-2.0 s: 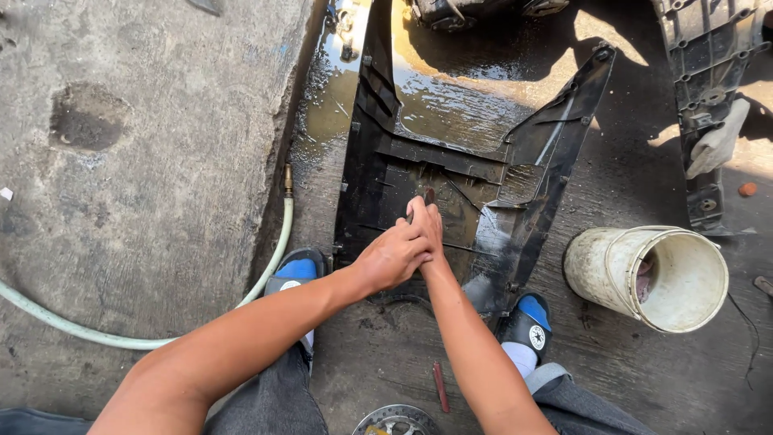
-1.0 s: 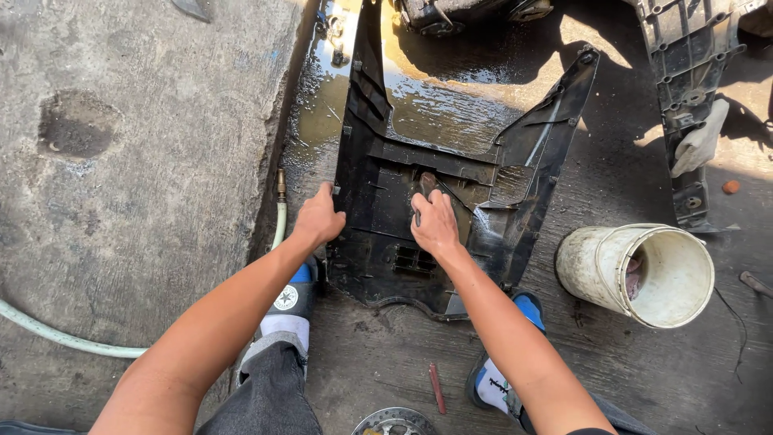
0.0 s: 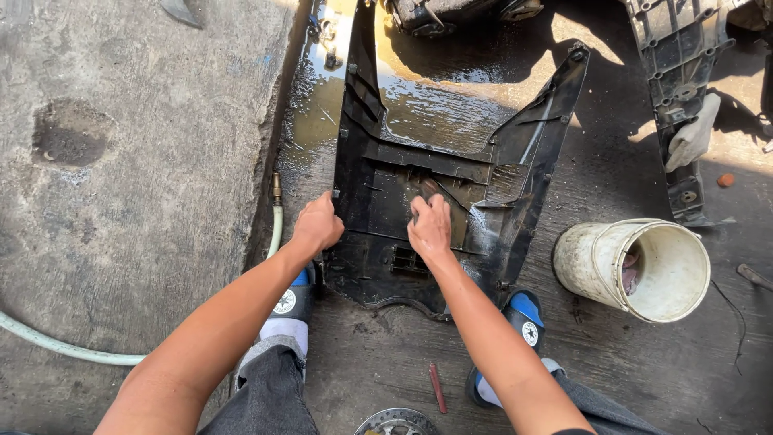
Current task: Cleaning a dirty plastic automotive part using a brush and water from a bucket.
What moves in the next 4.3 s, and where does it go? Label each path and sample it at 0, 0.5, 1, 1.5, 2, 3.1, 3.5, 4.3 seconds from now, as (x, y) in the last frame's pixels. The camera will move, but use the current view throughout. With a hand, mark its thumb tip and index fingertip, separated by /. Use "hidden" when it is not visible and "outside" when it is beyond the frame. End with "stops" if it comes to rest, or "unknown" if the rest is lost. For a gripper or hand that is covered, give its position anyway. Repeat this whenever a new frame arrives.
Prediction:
small dark cleaning brush: (426, 193) (429, 191) (436, 202) (454, 212) (494, 234) (427, 231) (515, 217) (630, 275)
right hand: (420, 216)/(416, 218) (423, 218)/(420, 216) (425, 225)/(425, 222) (455, 224)/(448, 223) (496, 234)/(493, 236) (432, 230)/(429, 229) (538, 215)/(532, 215) (621, 262)/(622, 256)

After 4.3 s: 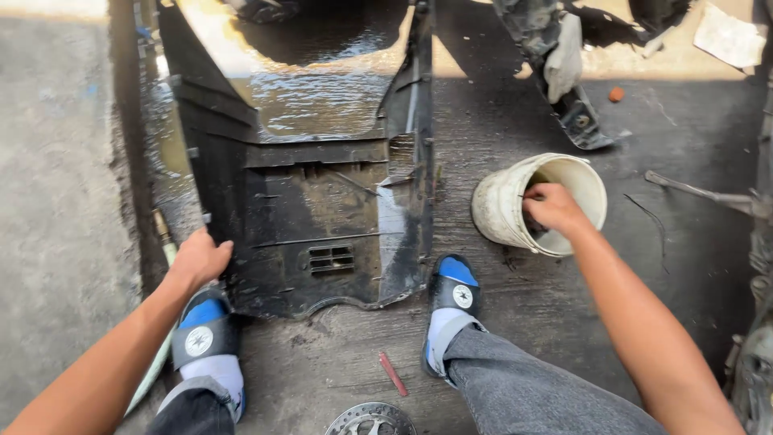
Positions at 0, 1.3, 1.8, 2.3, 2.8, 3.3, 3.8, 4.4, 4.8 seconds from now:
black plastic scooter panel: (331, 181) (318, 183) (319, 184) (320, 184) (317, 184) (318, 183) (320, 187) (304, 170) (305, 169)
small dark cleaning brush: (533, 213) (337, 216) (336, 181) (348, 197) (344, 205) (353, 195) (360, 199) (430, 176) (429, 200)
left hand: (227, 245)/(220, 244) (223, 254)/(218, 246) (222, 254)/(218, 247) (223, 253)/(219, 246) (222, 253)/(217, 247) (222, 254)/(216, 248) (224, 250)/(219, 246) (208, 239)/(200, 233) (207, 242)/(198, 236)
right hand: (522, 204)/(523, 197) (337, 222)/(341, 222) (335, 195)/(338, 196) (344, 204)/(348, 207) (343, 215)/(347, 217) (348, 206)/(354, 206) (356, 208)/(358, 206) (439, 213)/(431, 192) (434, 239)/(430, 215)

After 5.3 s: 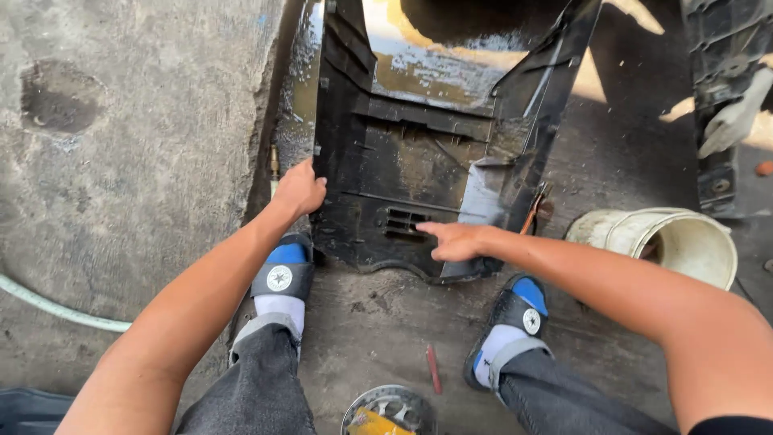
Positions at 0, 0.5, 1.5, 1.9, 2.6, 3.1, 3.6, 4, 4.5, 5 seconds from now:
left hand: (327, 180)/(320, 167) (327, 177)/(320, 161) (327, 176)/(321, 162) (327, 176)/(322, 162) (326, 176)/(322, 165) (325, 176)/(321, 165) (325, 177)/(319, 164) (327, 178)/(320, 166) (345, 183)/(328, 177) (338, 185)/(325, 179)
right hand: (442, 260)/(421, 233) (431, 265)/(416, 229) (432, 266)/(416, 232) (428, 260)/(416, 232) (446, 273)/(442, 273) (457, 211)/(437, 204) (436, 217)/(435, 211) (461, 211)/(454, 202) (553, 244)/(563, 219) (534, 236)/(539, 234)

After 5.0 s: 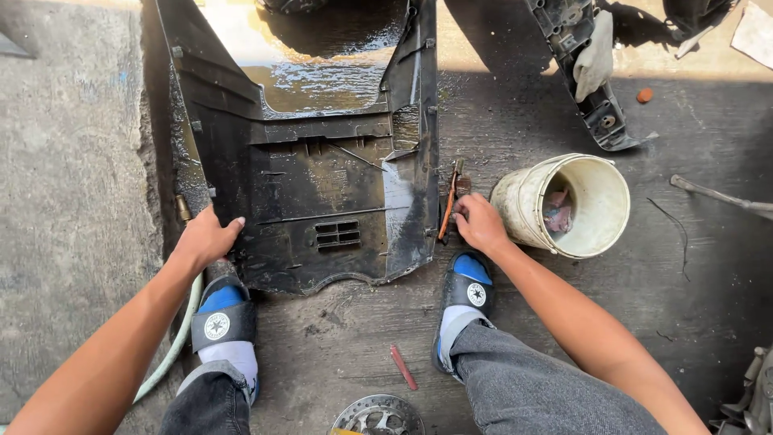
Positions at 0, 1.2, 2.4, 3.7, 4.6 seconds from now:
small dark cleaning brush: (464, 196) (389, 170) (325, 190) (257, 194) (271, 189)
right hand: (456, 217)/(461, 213) (426, 180)/(420, 163) (348, 190)/(348, 191) (277, 195)/(276, 188) (283, 188)/(284, 188)

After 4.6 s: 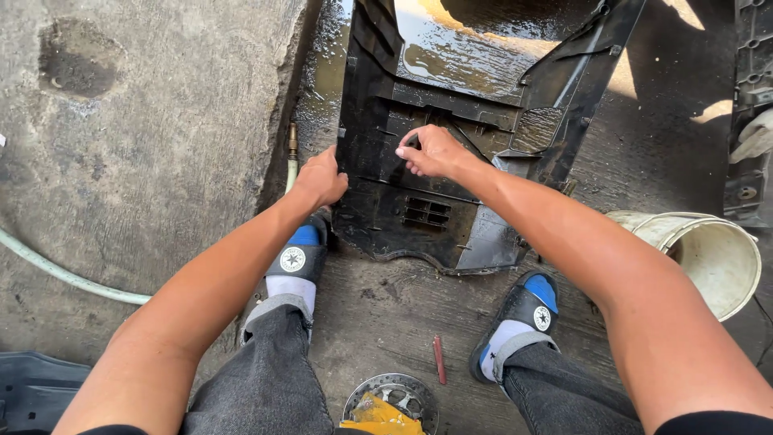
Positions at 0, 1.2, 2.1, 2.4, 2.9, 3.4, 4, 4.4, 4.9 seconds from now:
small dark cleaning brush: (408, 152) (462, 167) (493, 167) (500, 162) (504, 160) (503, 127) (488, 130) (484, 123) (476, 116)
right hand: (404, 153)/(403, 153) (457, 172)/(461, 173) (491, 175)/(491, 174) (501, 170)/(500, 170) (508, 168)/(502, 168) (497, 134)/(496, 131) (489, 127)/(488, 126) (482, 125)/(481, 123) (476, 116)/(476, 115)

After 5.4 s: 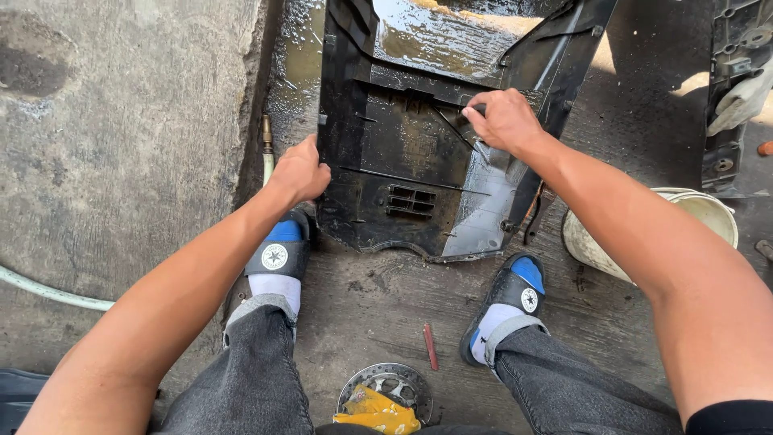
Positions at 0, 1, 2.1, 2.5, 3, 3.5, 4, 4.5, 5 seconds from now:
black plastic scooter panel: (440, 121) (455, 109) (451, 124) (452, 125) (453, 129) (461, 112) (471, 92) stops
small dark cleaning brush: (475, 109) (445, 115) (449, 99) (445, 106) (431, 88) (430, 93) (411, 86) (408, 104) (406, 96)
left hand: (325, 164)/(320, 147) (344, 157)/(339, 143) (349, 157)/(341, 130) (351, 153)/(341, 128) (355, 151)/(345, 137) (355, 150)/(346, 139) (354, 149)/(345, 133) (349, 152)/(342, 137) (349, 153)/(340, 136)
right hand: (473, 110)/(469, 111) (449, 124)/(445, 111) (452, 112)/(450, 100) (452, 114)/(446, 105) (438, 95)/(440, 89) (439, 105)/(435, 92) (406, 106)/(409, 85) (413, 116)/(408, 99) (416, 115)/(410, 100)

